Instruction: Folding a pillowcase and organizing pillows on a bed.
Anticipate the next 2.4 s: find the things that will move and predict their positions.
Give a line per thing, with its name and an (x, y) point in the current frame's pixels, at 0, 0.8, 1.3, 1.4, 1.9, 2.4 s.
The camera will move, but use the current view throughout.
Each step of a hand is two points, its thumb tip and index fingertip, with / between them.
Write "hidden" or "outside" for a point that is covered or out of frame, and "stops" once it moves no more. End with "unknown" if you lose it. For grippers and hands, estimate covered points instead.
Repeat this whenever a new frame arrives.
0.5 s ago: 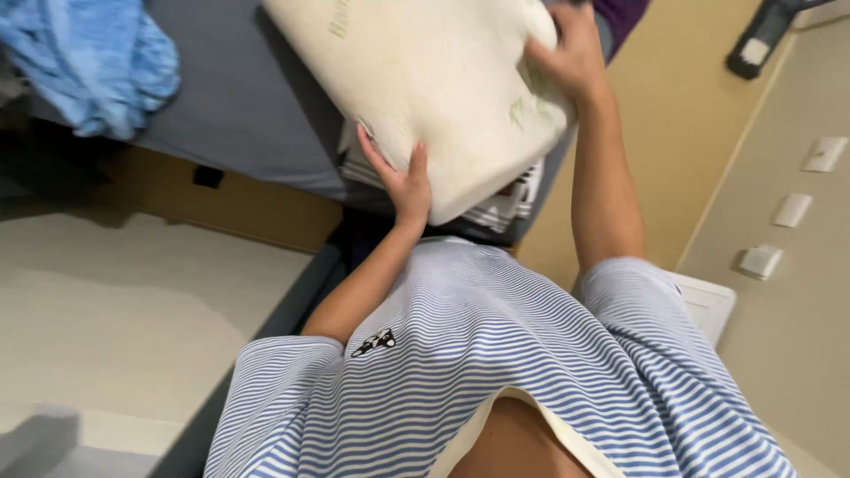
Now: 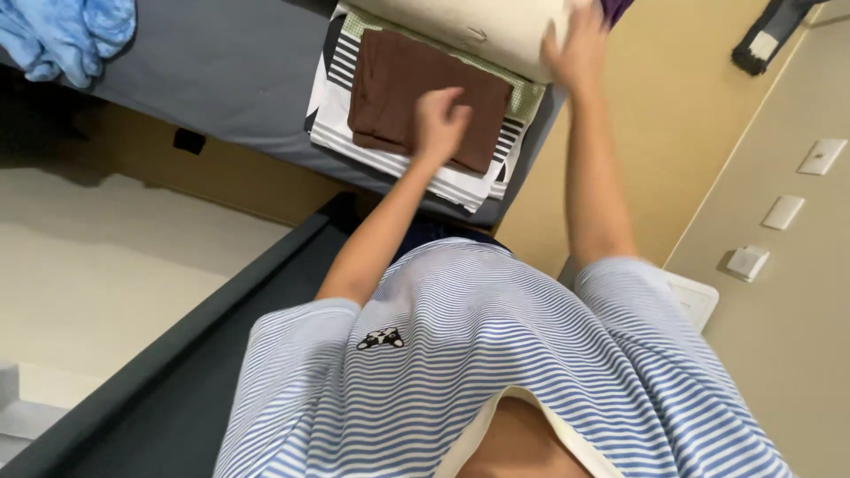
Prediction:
cream foam pillow: (471, 24) (534, 53) stops
stack of folded linens with brown cloth on top: (418, 106) (444, 110) (373, 144) (351, 153) (137, 215) (137, 215)
left hand: (460, 109)/(451, 90) (377, 114)/(370, 115) (315, 151)/(276, 145) (309, 148)/(269, 137) (331, 133)/(300, 118) (366, 125)/(340, 110)
right hand: (543, 48)/(568, 23) (503, 135)/(514, 140) (481, 145)/(517, 135) (484, 135)/(522, 122) (444, 105)/(471, 80) (479, 84)/(506, 57)

